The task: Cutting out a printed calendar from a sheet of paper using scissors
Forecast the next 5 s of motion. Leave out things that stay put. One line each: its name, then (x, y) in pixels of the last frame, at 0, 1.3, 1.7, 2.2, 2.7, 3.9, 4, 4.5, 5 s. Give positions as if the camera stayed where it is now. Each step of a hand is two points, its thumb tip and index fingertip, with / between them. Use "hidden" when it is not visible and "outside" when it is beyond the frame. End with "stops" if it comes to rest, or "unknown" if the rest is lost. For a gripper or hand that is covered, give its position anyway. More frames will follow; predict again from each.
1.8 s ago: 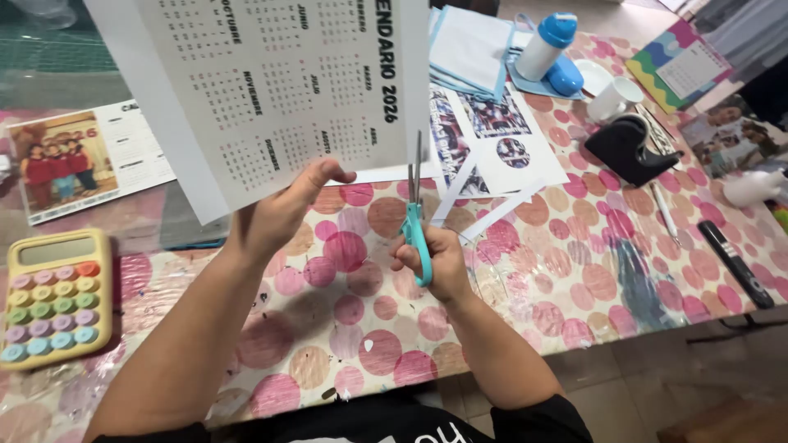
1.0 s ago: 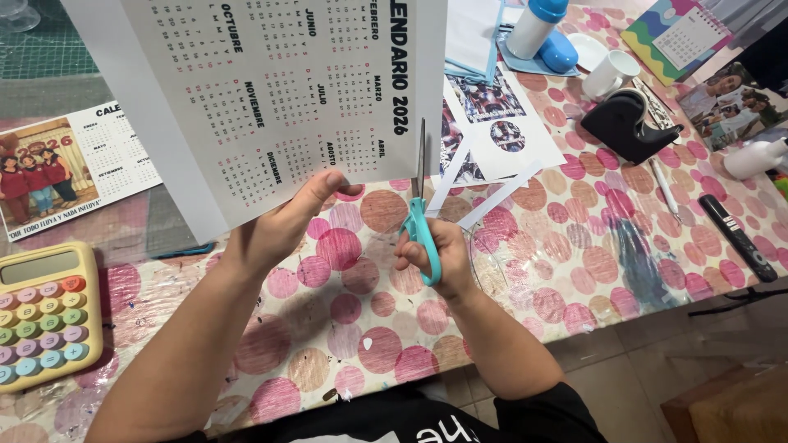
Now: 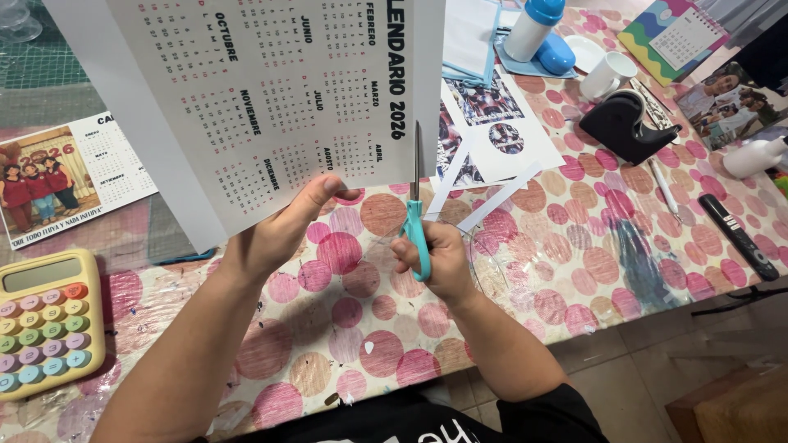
printed 2026 calendar sheet: (265, 89) (305, 98) (335, 104) (334, 104) (337, 104) (367, 113) stops
turquoise-handled scissors: (415, 209) (430, 206) (453, 201) (450, 201) (457, 201) (474, 193) stops
left hand: (341, 177)/(358, 193) (366, 202)/(377, 216) (381, 217)/(391, 234) (379, 220)/(390, 236) (382, 225)/(390, 240) (390, 240)/(400, 260) (389, 242)/(399, 259) stops
right hand: (391, 243)/(395, 255) (401, 234)/(405, 249) (415, 231)/(417, 240) (414, 230)/(416, 240) (417, 232)/(424, 240) (437, 221)/(441, 218) (437, 223)/(441, 218) (437, 222)/(442, 223) (433, 218)/(440, 223)

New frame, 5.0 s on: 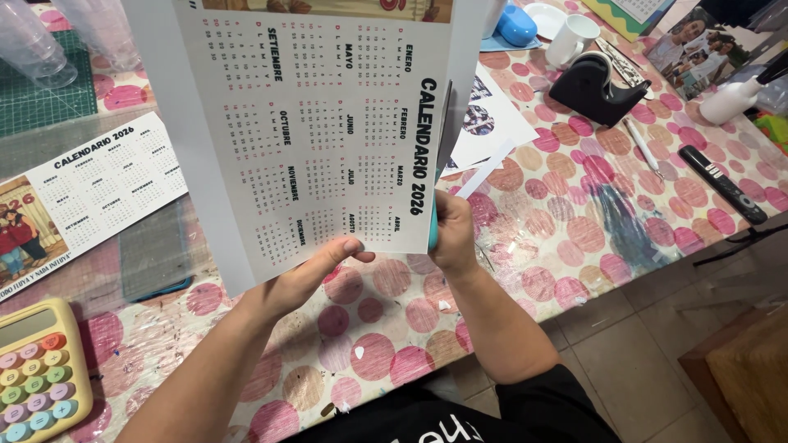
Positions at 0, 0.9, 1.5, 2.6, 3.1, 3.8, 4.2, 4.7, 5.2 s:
printed 2026 calendar sheet: (310, 116) (326, 119) (351, 124) (365, 124) (361, 123) (377, 133) stops
turquoise-handled scissors: (436, 178) (449, 170) (463, 164) (477, 152) (476, 147) (492, 138) stops
left hand: (356, 246)/(369, 260) (356, 250)/(374, 266) (370, 262)/(389, 280) (372, 267)/(390, 286) (372, 266)/(386, 284) (378, 270)/(391, 288) (375, 269)/(387, 288) (380, 271)/(390, 287) (374, 270)/(389, 288)
right hand: (395, 211)/(403, 215) (408, 205)/(418, 209) (418, 199)/(429, 199) (433, 191)/(442, 192) (429, 191)/(437, 186) (445, 181)/(452, 183) stops

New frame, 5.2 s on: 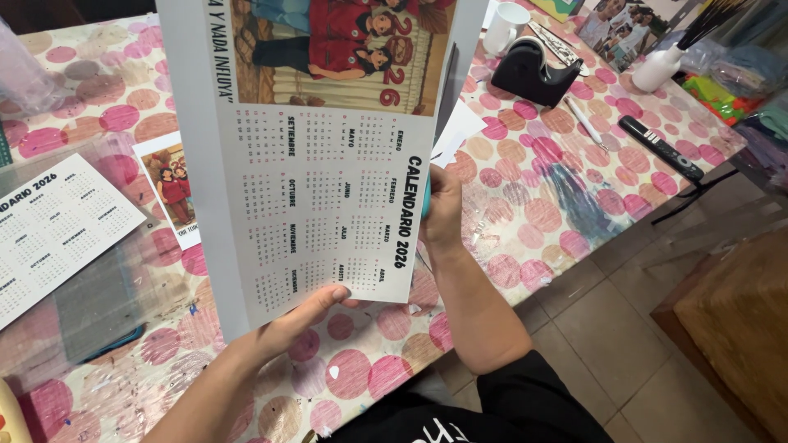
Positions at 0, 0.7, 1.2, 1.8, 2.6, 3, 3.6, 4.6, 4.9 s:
printed 2026 calendar sheet: (318, 148) (328, 151) (334, 155) (348, 160) (353, 163) (322, 171) (159, 240) outside outside
turquoise-handled scissors: (435, 135) (450, 130) (455, 130) (462, 125) (464, 126) (510, 123) (433, 187) (300, 262) (303, 259)
left hand: (337, 290)/(358, 305) (344, 296)/(363, 320) (346, 299)/(364, 321) (350, 302)/(355, 318) (352, 300)/(364, 324) (272, 285)/(273, 303) (332, 313)/(326, 287) (171, 288)/(196, 300) (177, 290)/(199, 307)
right hand: (393, 189)/(407, 192) (414, 187)/(416, 183) (415, 182)/(415, 180) (422, 174)/(419, 172) (425, 165)/(426, 160) (458, 150)/(462, 128) (360, 209)/(391, 160) (294, 305)/(301, 306) (298, 304)/(303, 306)

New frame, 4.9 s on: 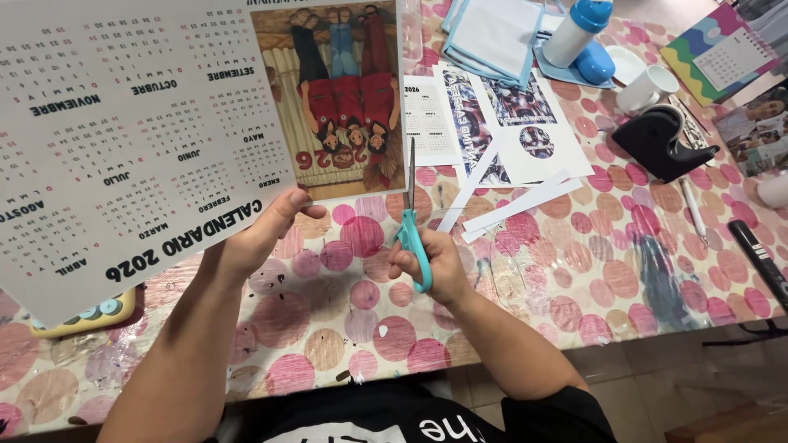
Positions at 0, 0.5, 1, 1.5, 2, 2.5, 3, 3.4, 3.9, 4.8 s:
printed 2026 calendar sheet: (179, 127) (180, 127) (181, 127) (179, 130) (176, 131) (172, 133) (171, 132) (205, 146) (203, 147) (238, 156)
turquoise-handled scissors: (409, 217) (412, 217) (411, 217) (411, 217) (411, 218) (409, 217) (409, 215) (426, 216) (426, 214) (444, 207)
left hand: (305, 196)/(312, 219) (306, 197)/(311, 221) (304, 198)/(310, 223) (304, 198)/(317, 220) (306, 198)/(316, 224) (303, 199)/(318, 220) (303, 201)/(321, 220) (323, 214)/(343, 235) (320, 217)/(339, 235) (338, 231)/(352, 248)
right hand: (391, 253)/(389, 258) (395, 254)/(389, 257) (395, 256)/(390, 260) (394, 257)/(390, 259) (393, 256)/(390, 260) (391, 252)/(392, 261) (387, 251)/(392, 264) (401, 246)/(405, 258) (398, 243)/(404, 259) (409, 243)/(412, 250)

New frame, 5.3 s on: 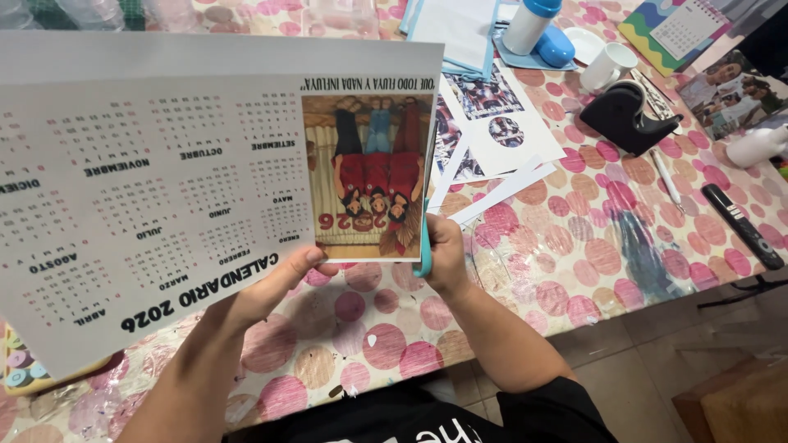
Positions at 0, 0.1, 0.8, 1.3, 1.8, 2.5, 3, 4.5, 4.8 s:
printed 2026 calendar sheet: (215, 187) (218, 188) (219, 187) (238, 195) (236, 194) (251, 200) (274, 154) (264, 81) (279, 88)
turquoise-handled scissors: (426, 204) (428, 204) (431, 200) (445, 194) (445, 194) (458, 188) (537, 169) (402, 214) (405, 212)
left hand: (317, 250)/(337, 271) (322, 254)/(336, 271) (323, 255)/(335, 273) (336, 263)/(350, 282) (334, 260)/(349, 282) (334, 267)/(352, 289) (290, 283)/(286, 287) (355, 191)/(333, 177) (350, 193)/(324, 172)
right hand: (388, 232)/(397, 239) (391, 229)/(398, 239) (389, 232)/(394, 230) (406, 225)/(407, 218) (404, 221)/(407, 221) (416, 218)/(420, 214) (458, 187)/(486, 147) (384, 253)/(383, 253) (386, 249)/(384, 252)

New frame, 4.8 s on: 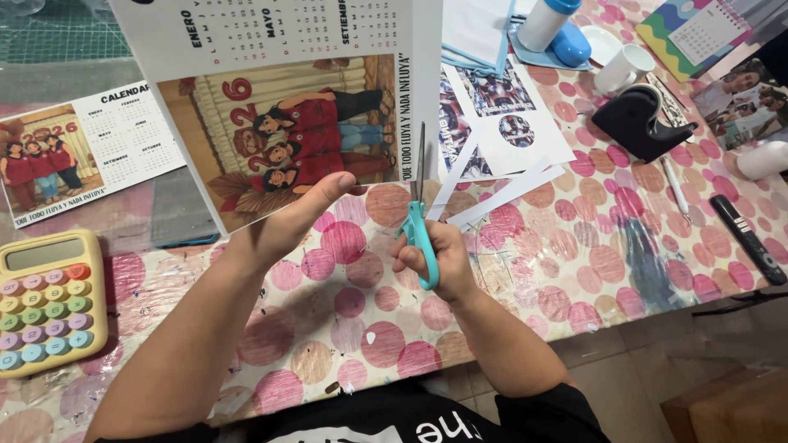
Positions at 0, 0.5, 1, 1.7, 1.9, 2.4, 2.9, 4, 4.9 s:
printed 2026 calendar sheet: (293, 76) (292, 75) (287, 73) (324, 82) (321, 82) (318, 81) (347, 90) (316, 80) (388, 109)
turquoise-handled scissors: (416, 212) (414, 210) (414, 207) (431, 201) (429, 200) (431, 201) (449, 192) (435, 195) (482, 188)
left hand: (362, 189)/(335, 166) (367, 188)/(346, 170) (370, 192)/(355, 177) (384, 211)/(379, 203) (397, 214)/(381, 204) (396, 214)/(380, 199) (404, 226)/(393, 223) (381, 199)/(364, 197) (431, 256)/(419, 258)
right hand: (395, 249)/(392, 251) (393, 243)/(392, 250) (389, 242)/(394, 253) (404, 230)/(406, 241) (402, 230)/(405, 243) (400, 229)/(406, 245) (412, 226)/(416, 231) (415, 231)/(414, 242) (437, 218)/(441, 205)

